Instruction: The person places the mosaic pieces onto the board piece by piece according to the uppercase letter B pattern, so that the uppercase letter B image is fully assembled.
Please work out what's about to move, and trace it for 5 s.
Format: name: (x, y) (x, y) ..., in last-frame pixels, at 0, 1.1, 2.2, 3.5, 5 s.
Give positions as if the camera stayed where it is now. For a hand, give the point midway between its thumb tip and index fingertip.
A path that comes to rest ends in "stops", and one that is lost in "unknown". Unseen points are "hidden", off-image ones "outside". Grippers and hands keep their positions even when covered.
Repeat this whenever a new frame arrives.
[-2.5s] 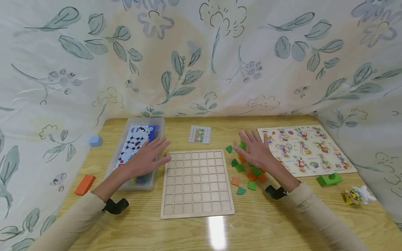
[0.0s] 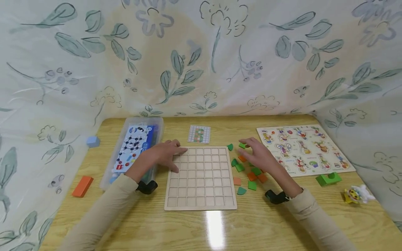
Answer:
right hand: (240, 146) (247, 145) (249, 145) (253, 144) (253, 144)

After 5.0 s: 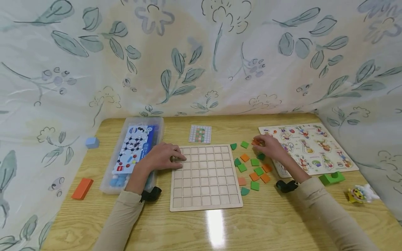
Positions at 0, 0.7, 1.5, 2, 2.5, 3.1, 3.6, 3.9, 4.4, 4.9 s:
orange square mosaic tile: (256, 142) (255, 144) (255, 143) (255, 144) (255, 143) (257, 144) (259, 144) (258, 144) (258, 144) (241, 145)
right hand: (255, 143) (256, 143) (257, 145) (257, 144) (256, 145) (256, 146) (257, 145) (257, 145) (257, 146) (239, 147)

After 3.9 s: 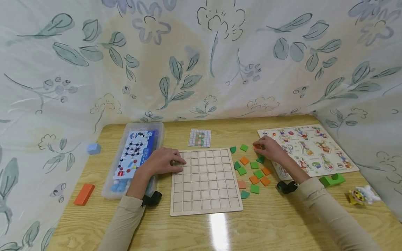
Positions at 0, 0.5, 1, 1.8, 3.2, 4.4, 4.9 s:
orange square mosaic tile: (258, 146) (257, 147) (240, 148) (196, 159) stops
right hand: (256, 148) (256, 149) (238, 150) (192, 163) (194, 166) (256, 153) (262, 156)

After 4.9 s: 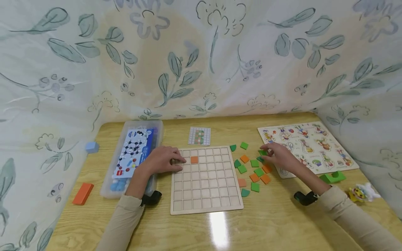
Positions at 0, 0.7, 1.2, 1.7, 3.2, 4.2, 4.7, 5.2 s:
light green square mosaic tile: (263, 152) (263, 151) (264, 151) (263, 151) (244, 155) (214, 160) (202, 157) (201, 159)
right hand: (263, 154) (266, 152) (265, 152) (263, 153) (243, 157) (214, 162) (201, 160) (202, 161)

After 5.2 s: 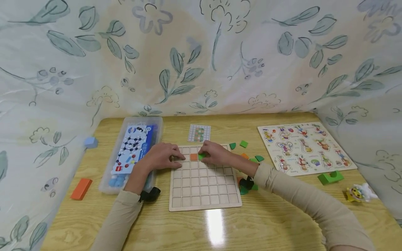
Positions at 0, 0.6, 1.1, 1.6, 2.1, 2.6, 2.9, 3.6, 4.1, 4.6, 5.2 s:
dark green quarter-circle mosaic tile: (232, 146) (232, 145) (233, 145) (233, 145) (233, 145) (234, 145) (235, 145) (237, 146) (216, 154) (210, 155) (209, 157)
right hand: (201, 159) (222, 150) (232, 147) (232, 147) (233, 148) (233, 149) (235, 148) (235, 149) (214, 157) (209, 159) (208, 161)

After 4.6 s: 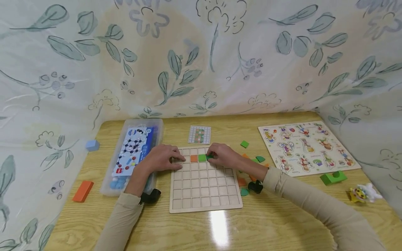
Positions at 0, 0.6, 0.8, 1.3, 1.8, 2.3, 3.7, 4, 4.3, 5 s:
right hand: (209, 160) (208, 162) (209, 161) (226, 154) (251, 168) (254, 174) (249, 182) (243, 184) stops

